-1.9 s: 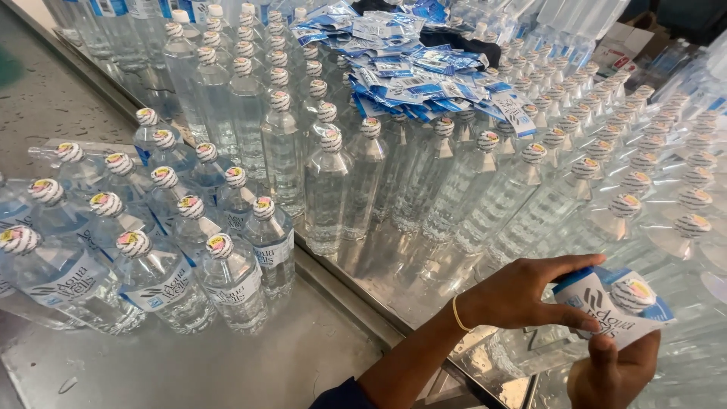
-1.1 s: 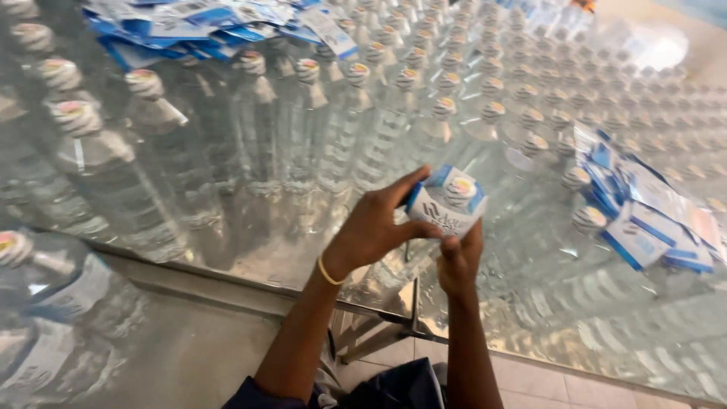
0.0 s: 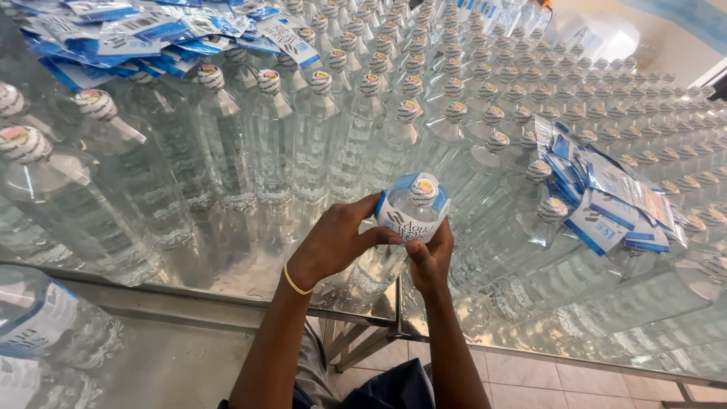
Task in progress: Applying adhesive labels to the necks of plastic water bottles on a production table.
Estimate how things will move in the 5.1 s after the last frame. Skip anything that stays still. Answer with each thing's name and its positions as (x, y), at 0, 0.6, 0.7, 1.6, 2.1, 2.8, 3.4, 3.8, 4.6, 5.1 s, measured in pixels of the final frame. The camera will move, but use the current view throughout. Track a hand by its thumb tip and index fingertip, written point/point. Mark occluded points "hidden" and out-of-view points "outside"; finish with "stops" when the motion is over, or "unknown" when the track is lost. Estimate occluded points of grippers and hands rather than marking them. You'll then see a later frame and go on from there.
blue and white sleeve label: (409, 216) (407, 216) (406, 216) (415, 218) (412, 222) (397, 220) (396, 224) (395, 228) stops
left hand: (401, 237)/(394, 189) (411, 238)/(397, 169) (412, 237)/(398, 169) (378, 214)/(380, 192) (370, 224)/(375, 203) (408, 250)/(386, 171) (412, 249)/(388, 189) (410, 249)/(377, 208) (370, 235)/(373, 180) (379, 226)/(381, 186)
right hand: (412, 245)/(421, 198) (413, 240)/(442, 178) (414, 238)/(442, 178) (455, 219)/(412, 163) (441, 215)/(412, 171) (433, 240)/(412, 204) (430, 240)/(406, 202) (426, 240)/(401, 208) (426, 252)/(448, 179) (367, 239)/(441, 182)

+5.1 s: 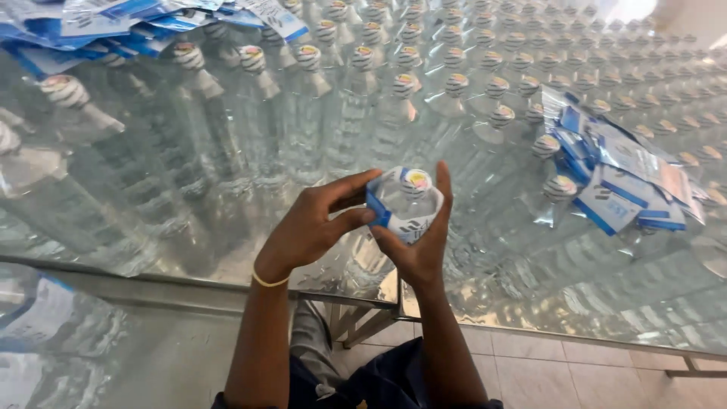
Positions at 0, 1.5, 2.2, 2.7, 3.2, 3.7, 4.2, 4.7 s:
blue and white sleeve label: (402, 216) (397, 226) (396, 229) (395, 229) (394, 231) stops
left hand: (379, 214)/(381, 171) (380, 227)/(383, 186) (381, 230)/(385, 190) (380, 232)/(384, 193) stops
right hand: (369, 227)/(445, 164) (371, 235)/(437, 172) (368, 237)/(434, 176) (365, 240)/(430, 181) (365, 240)/(429, 182) (368, 242)/(430, 184) stops

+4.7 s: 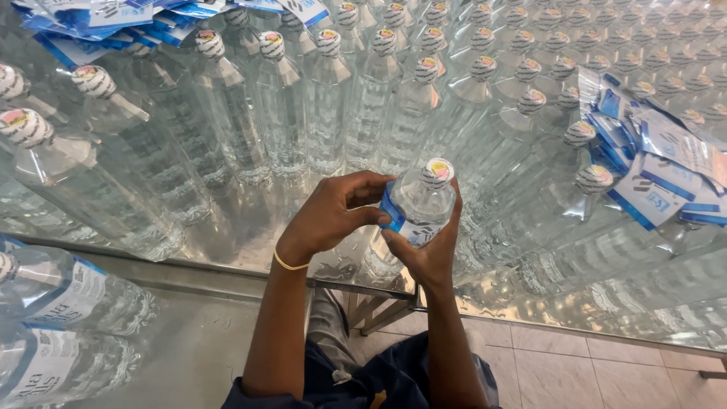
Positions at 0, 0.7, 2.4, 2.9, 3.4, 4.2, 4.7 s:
clear capped water bottle: (407, 224) (401, 215) outside hidden hidden hidden hidden
blue and white sleeve label: (411, 225) (399, 227) outside hidden hidden hidden hidden
clear capped water bottle: (537, 228) (537, 228) (537, 228) (537, 228) (537, 228) (416, 194) (418, 199)
blue and white sleeve label: (647, 197) (647, 197) (647, 197) (647, 197) (647, 197) (647, 197) (676, 167)
left hand: (397, 223)/(402, 184) (411, 241)/(394, 167) outside unknown
right hand: (383, 236)/(452, 174) (355, 253)/(410, 225) (365, 289)/(378, 257) (428, 279)/(452, 262) (475, 218)/(559, 220) (438, 234)/(462, 193) (670, 198)/(674, 190)

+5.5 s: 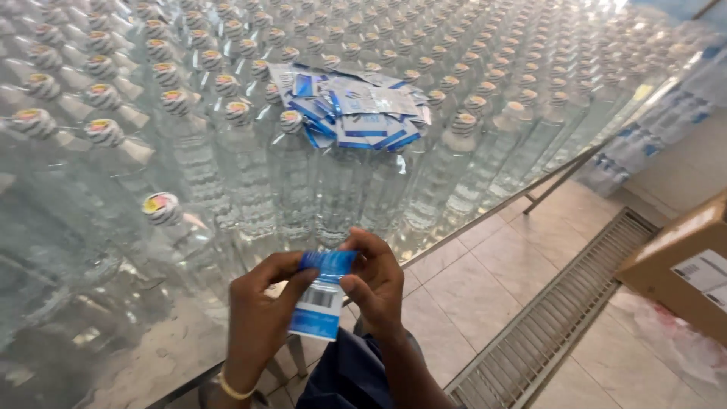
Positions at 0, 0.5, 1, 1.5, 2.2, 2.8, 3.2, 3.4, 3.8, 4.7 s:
blue and white sleeve label: (321, 295) (342, 272) (328, 277) (336, 272) (334, 291) (345, 283) (334, 276) (322, 265) (319, 278) (323, 284)
left hand: (315, 269)/(312, 259) (314, 257)/(307, 266) (314, 278)/(323, 276) (326, 283)/(314, 275) (328, 276)/(327, 275) (334, 282)/(331, 270) (325, 267)/(310, 289) (319, 275)/(302, 268) (301, 268)/(298, 276) (311, 286)/(306, 276)
right hand: (347, 276)/(352, 239) (355, 273)/(350, 270) (371, 278)/(374, 252) (340, 282)/(331, 295) (343, 281)/(334, 300) (351, 284)/(337, 286) (352, 269)/(332, 290) (335, 268)/(325, 285) (328, 274)/(316, 277) (342, 274)/(324, 276)

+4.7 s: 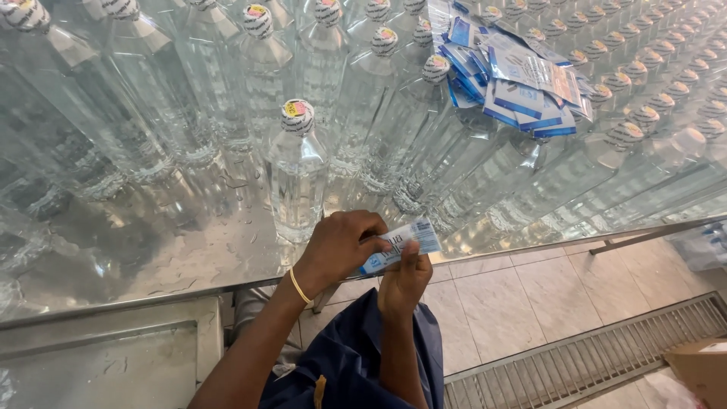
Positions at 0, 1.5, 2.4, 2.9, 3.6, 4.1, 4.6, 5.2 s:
blue and white sleeve label: (400, 245) (400, 233) (385, 240) (389, 246) (390, 249) (403, 244) (393, 244) (394, 257)
left hand: (389, 243)/(385, 231) (395, 223)/(391, 231) (380, 217)/(390, 209) (381, 226)/(390, 217) (382, 227)/(387, 227) (389, 243)/(379, 237) (378, 229)/(381, 225) (378, 241)/(379, 243)
right hand: (418, 242)/(398, 237) (399, 243)/(397, 242) (407, 249)/(406, 235) (406, 249)/(402, 238) (393, 249)/(396, 233) (397, 245)/(394, 247) (418, 259)/(402, 241) (416, 256)/(405, 235)

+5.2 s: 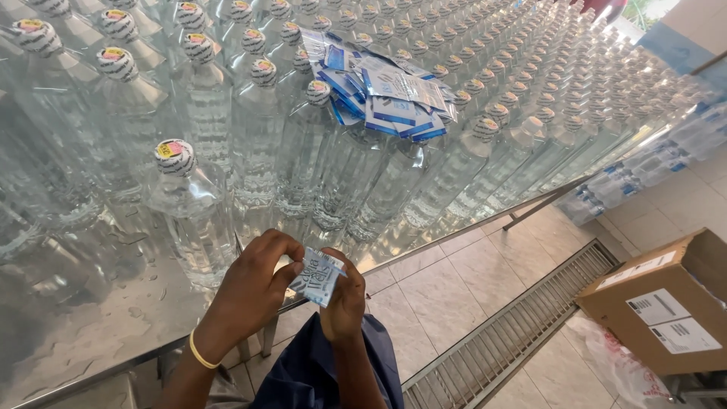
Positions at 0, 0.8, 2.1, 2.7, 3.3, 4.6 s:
blue and white sleeve label: (317, 276) (324, 280) (81, 146) (201, 126) (178, 155) (186, 175)
left hand: (296, 263)/(298, 265) (326, 279)/(304, 282) (46, 112)/(57, 161) (223, 146)/(197, 160) (134, 179)/(98, 112) (173, 208)/(168, 153)
right hand: (340, 269)/(326, 252) (321, 274)/(311, 282) (297, 278)/(285, 265) (306, 270)/(291, 263) (286, 233)/(285, 203) (190, 215)/(201, 174)

